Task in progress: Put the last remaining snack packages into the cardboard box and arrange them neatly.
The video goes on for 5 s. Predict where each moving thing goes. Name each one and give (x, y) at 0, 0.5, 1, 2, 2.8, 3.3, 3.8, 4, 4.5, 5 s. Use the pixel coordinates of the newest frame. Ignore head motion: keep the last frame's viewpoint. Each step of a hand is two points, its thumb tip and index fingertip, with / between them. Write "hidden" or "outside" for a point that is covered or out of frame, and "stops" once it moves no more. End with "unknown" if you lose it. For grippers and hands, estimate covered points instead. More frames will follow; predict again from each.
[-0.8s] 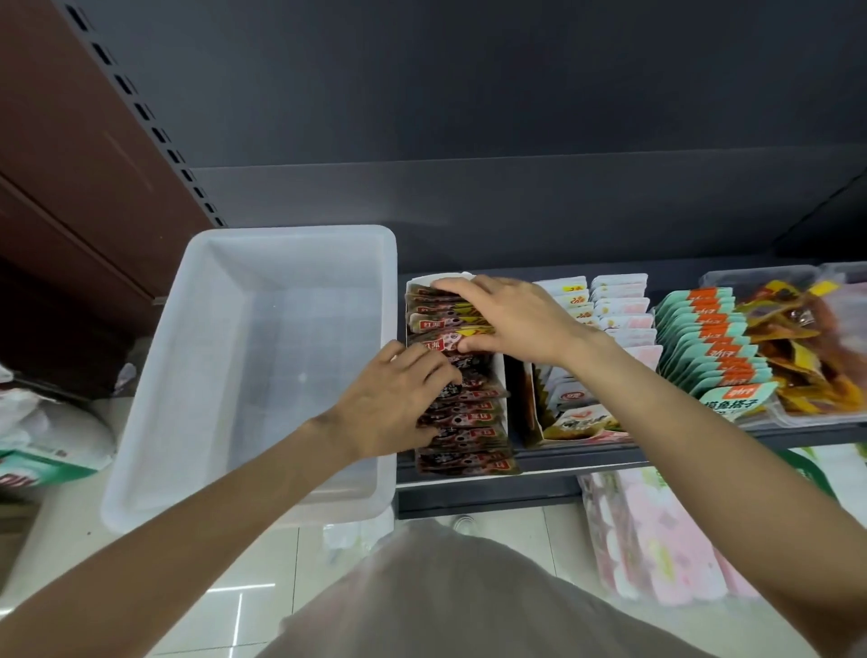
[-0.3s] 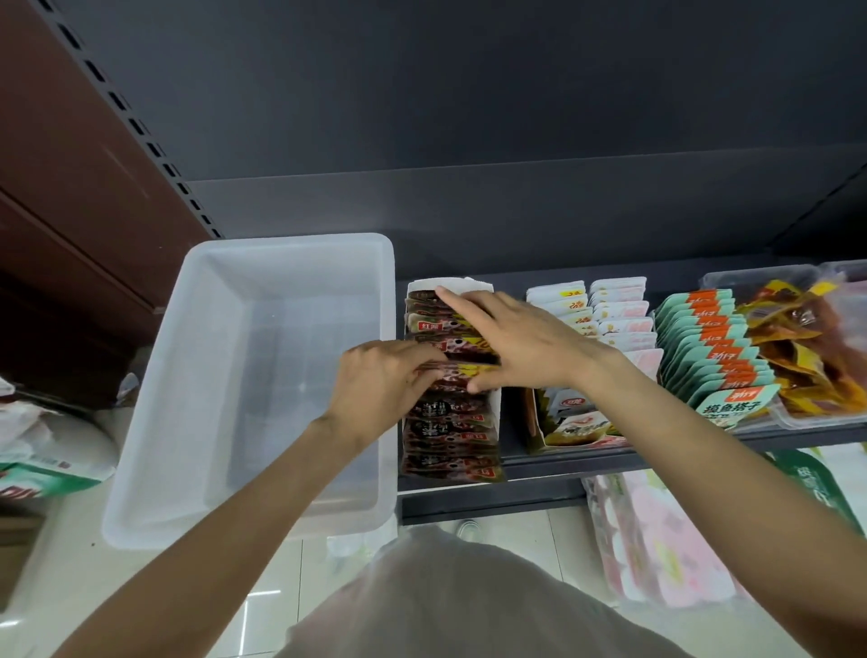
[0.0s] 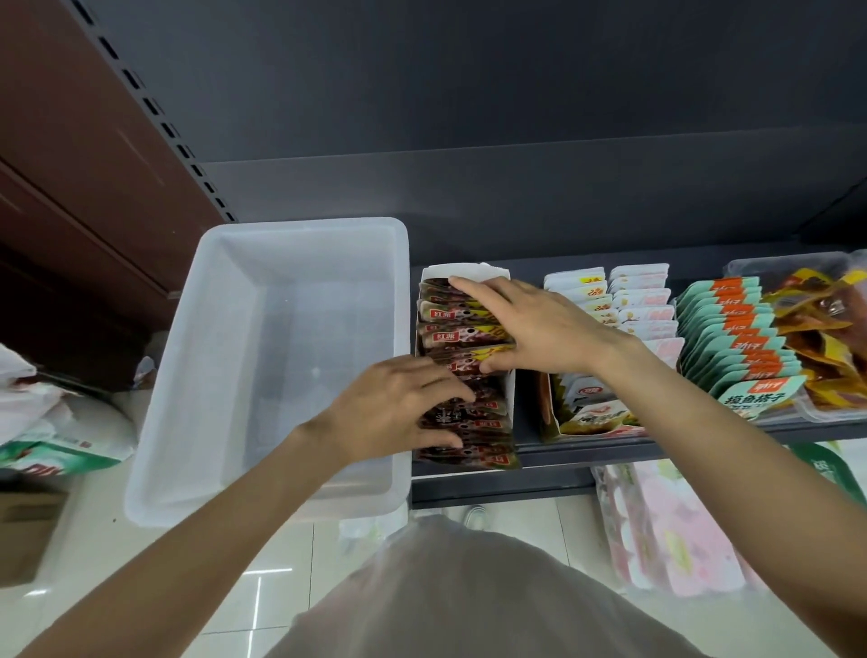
row of brown and yellow snack packets: (465, 372) (466, 371) (467, 365) (467, 358) (466, 354) (473, 358) (476, 356) (475, 357) (469, 353) (467, 352)
left hand: (464, 433)/(467, 394) (461, 399)/(463, 397) (454, 382)/(461, 362) (443, 359)/(425, 328) (441, 307)/(424, 280) (446, 321)/(422, 287) (450, 319)/(425, 285) (448, 319)/(422, 289) (432, 271)/(429, 241) (427, 286)/(420, 261)
right hand: (476, 364)/(452, 271) (479, 362)/(453, 269) (497, 402)/(487, 328) (470, 396)/(515, 338) (470, 325)/(506, 272) (464, 281)/(463, 267) (452, 291)/(447, 281) (451, 291)/(443, 285) (487, 292)/(515, 248) (482, 291)/(503, 251)

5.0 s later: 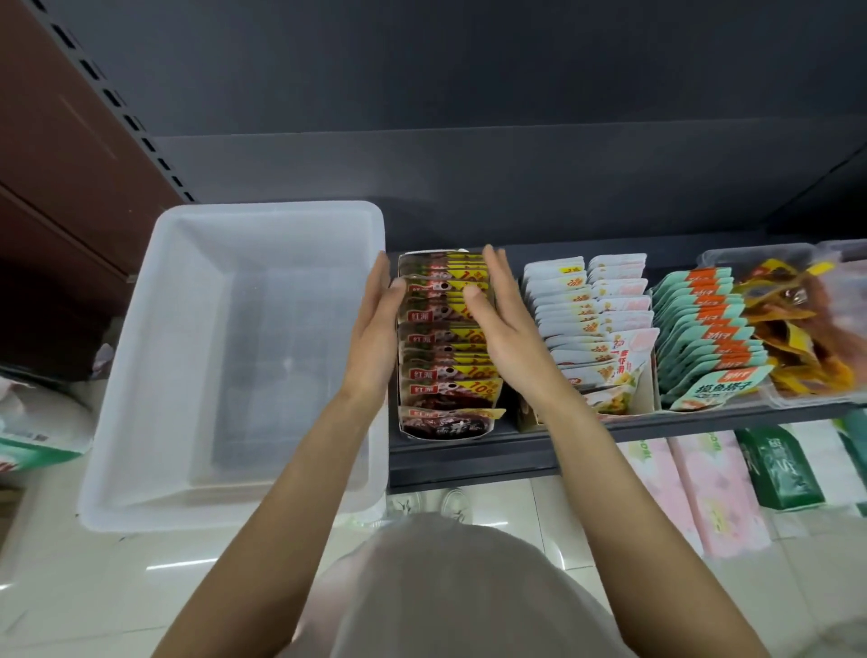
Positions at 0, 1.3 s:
left hand: (404, 276)/(397, 250) (449, 332)/(414, 298)
right hand: (462, 282)/(483, 240) (466, 385)/(507, 315)

